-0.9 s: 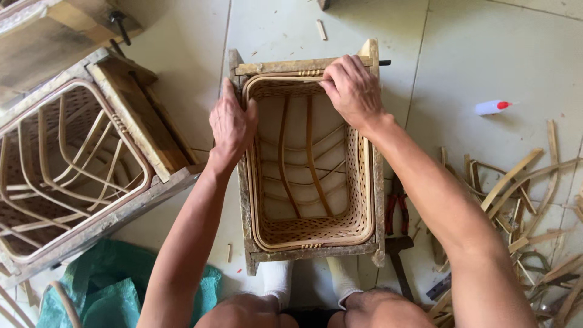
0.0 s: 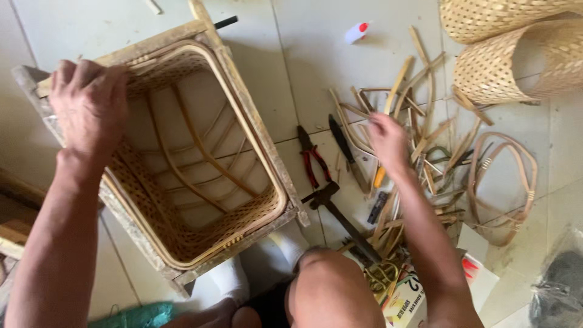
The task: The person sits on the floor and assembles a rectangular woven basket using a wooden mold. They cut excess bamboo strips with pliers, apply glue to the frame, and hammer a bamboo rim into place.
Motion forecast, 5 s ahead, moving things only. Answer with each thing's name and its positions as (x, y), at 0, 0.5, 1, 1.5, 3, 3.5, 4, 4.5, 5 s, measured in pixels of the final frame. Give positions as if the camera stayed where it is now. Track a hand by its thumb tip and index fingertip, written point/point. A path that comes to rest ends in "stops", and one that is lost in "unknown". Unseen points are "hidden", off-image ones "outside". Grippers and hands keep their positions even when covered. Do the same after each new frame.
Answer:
pruning shears with orange and black handles: (380, 171) (392, 161) (386, 162) (416, 181) (175, 105) (344, 101) (327, 101) stops
wooden mold holding a woven basket: (173, 155) (182, 152) (184, 162) (191, 151) (188, 151) (190, 153) (181, 154) (180, 148) (178, 144)
bent bamboo rim strip: (155, 58) (152, 57) (155, 63) (152, 57) (160, 51) (155, 54) (152, 58) (158, 50) (162, 49)
left hand: (114, 78)/(120, 86) (109, 93)/(112, 87) (109, 95)/(110, 97) (121, 71)/(128, 61) (121, 70)/(126, 58) (142, 77)/(141, 67) (140, 79)/(125, 60) (136, 77)/(117, 61) (140, 78)/(133, 66)
right hand: (364, 127)/(365, 119) (374, 173)/(376, 172) (373, 167)/(400, 151) (406, 195)/(398, 188) (163, 127)/(171, 130) (327, 110)/(351, 94) (156, 66)/(162, 81) (144, 61)/(152, 69) (154, 58)/(152, 72)

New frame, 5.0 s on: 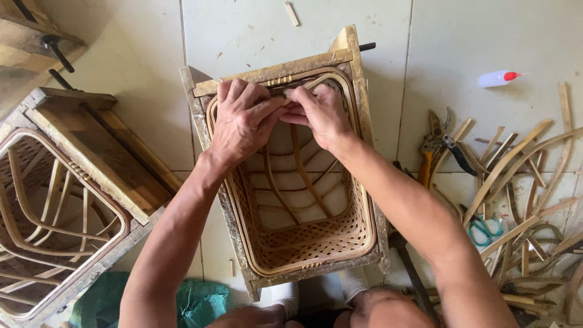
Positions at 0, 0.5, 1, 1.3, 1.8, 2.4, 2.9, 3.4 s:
wooden mold holding a woven basket: (287, 169) (287, 169) (287, 176) (287, 176) (291, 173) (294, 197) (294, 195) (300, 192)
bent bamboo rim strip: (308, 85) (309, 88) (310, 90) (305, 91) (307, 88) (302, 123) (299, 122) (294, 119)
left hand: (283, 113)/(282, 102) (282, 114)/(282, 107) (284, 112)/(279, 106) (283, 110)/(275, 109) (283, 111)/(275, 111) (281, 134)/(272, 142) (281, 132)/(273, 136) (281, 133)/(279, 127)
right hand: (295, 88)/(286, 98) (294, 94)/(287, 100) (293, 95)/(290, 99) (311, 116)/(320, 112) (337, 106)/(350, 97) (376, 261)/(386, 259) (379, 265)/(388, 259) (405, 275)/(418, 264)

